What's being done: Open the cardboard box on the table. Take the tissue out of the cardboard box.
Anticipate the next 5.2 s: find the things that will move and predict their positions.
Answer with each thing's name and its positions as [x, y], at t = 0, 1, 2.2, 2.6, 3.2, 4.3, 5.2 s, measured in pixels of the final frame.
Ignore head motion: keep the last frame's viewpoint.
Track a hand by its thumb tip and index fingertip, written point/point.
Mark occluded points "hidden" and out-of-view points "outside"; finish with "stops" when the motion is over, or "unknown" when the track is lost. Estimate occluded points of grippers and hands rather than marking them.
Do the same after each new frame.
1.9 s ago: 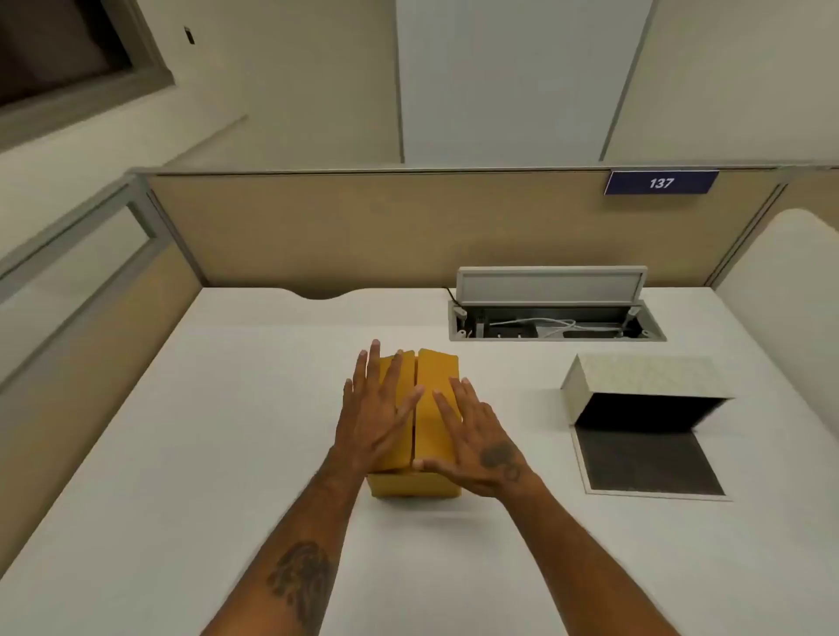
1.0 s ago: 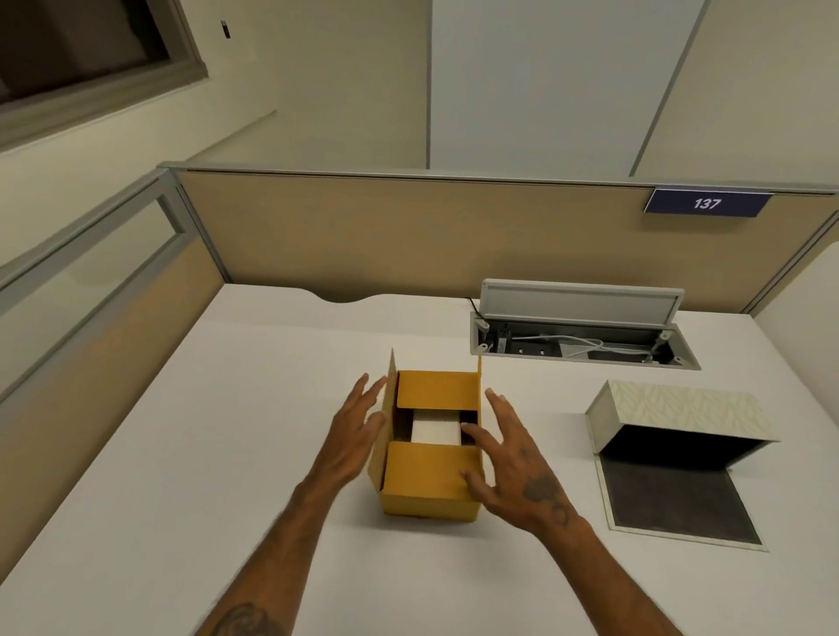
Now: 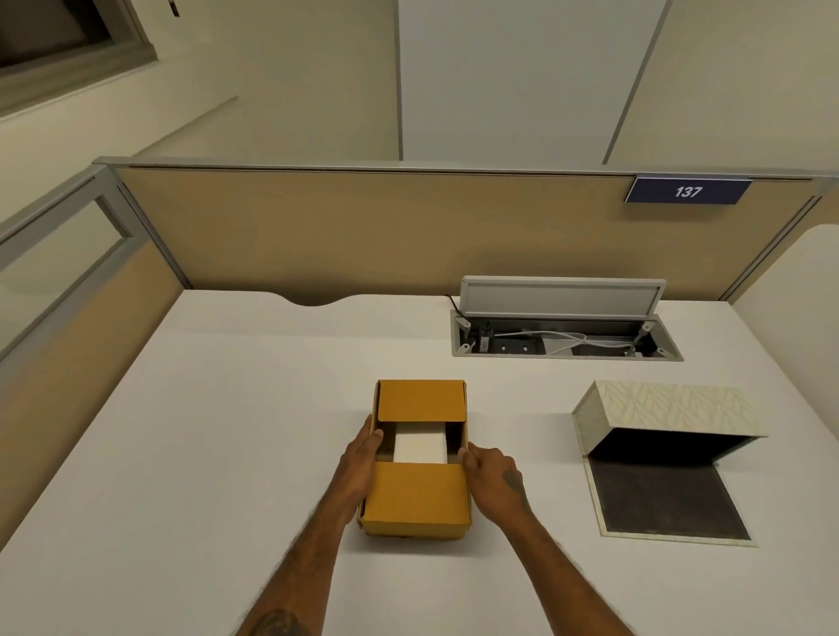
stack of white tissues: [419, 446] [419, 446] [419, 446] [419, 446] [415, 456] [408, 455] [463, 380]
left hand: [377, 426]/[380, 413] [412, 527]/[407, 451] [376, 543]/[386, 534] [408, 522]/[380, 479] [384, 458]/[360, 411] [380, 458]/[359, 413] [363, 373]/[409, 380]
right hand: [465, 445]/[463, 462] [450, 398]/[454, 388] [458, 388]/[451, 381] [451, 390]/[450, 361] [411, 443]/[435, 448] [395, 447]/[412, 451] [454, 336]/[456, 340]

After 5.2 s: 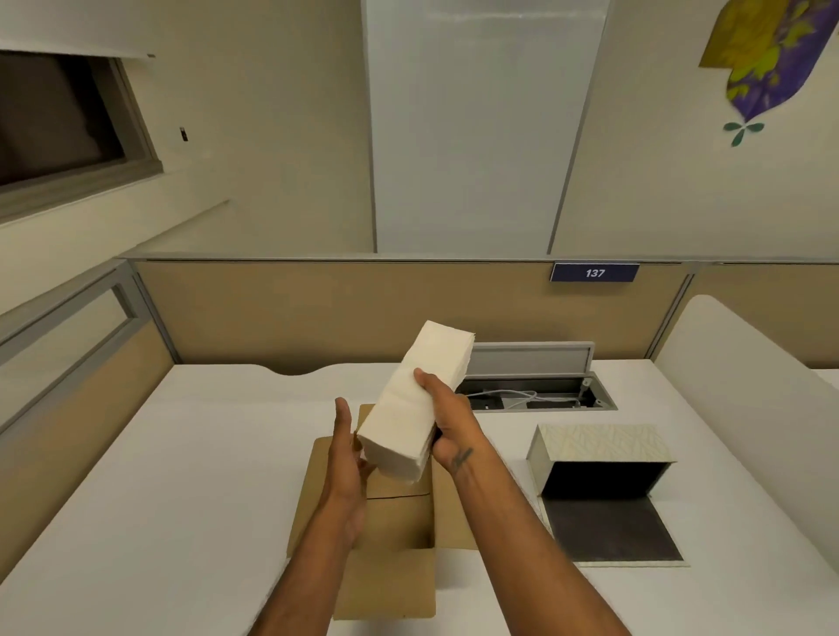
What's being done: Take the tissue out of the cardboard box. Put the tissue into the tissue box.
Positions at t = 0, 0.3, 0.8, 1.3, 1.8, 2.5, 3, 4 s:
stack of white tissues: [416, 400] [515, 399] [717, 469] [702, 487] [678, 480] [637, 505] [626, 502] [624, 499]
left hand: [344, 405]/[380, 417] [477, 413]/[466, 411] [645, 475]/[593, 446] [608, 454]/[585, 461] [603, 464]/[583, 469] [575, 493]/[558, 489] [571, 489]/[551, 483] [567, 491]/[544, 489]
right hand: [413, 378]/[416, 384] [501, 373]/[497, 380] [754, 418]/[743, 428] [765, 467]/[749, 475] [736, 470]/[720, 476] [684, 494]/[670, 500] [675, 495]/[656, 501] [677, 493]/[658, 499]

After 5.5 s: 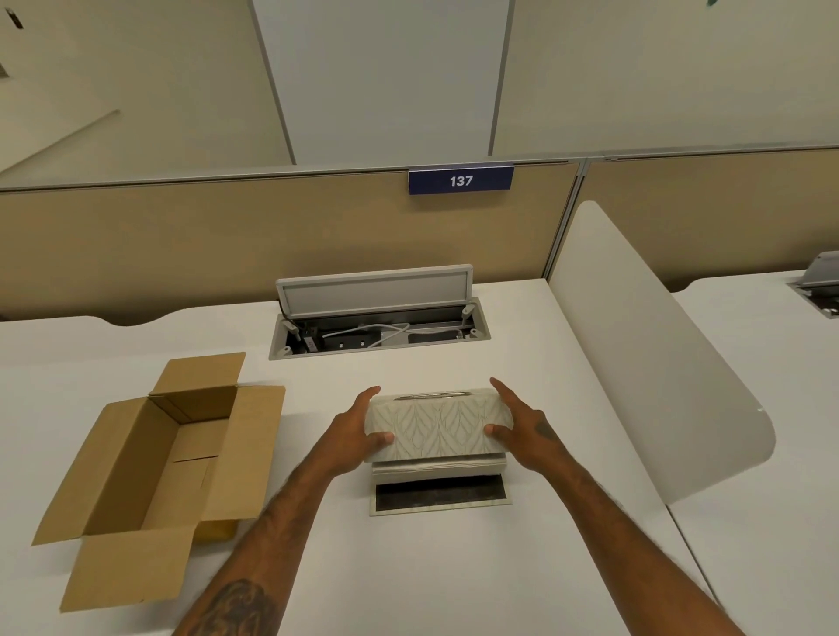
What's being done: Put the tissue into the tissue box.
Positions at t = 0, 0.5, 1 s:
cream patterned tissue box: [438, 433] [438, 456] [440, 463]
left hand: [391, 436]/[379, 390] [391, 494]/[381, 431] [388, 514]/[375, 444]
right hand: [487, 426]/[493, 381] [495, 479]/[491, 429] [497, 500]/[502, 445]

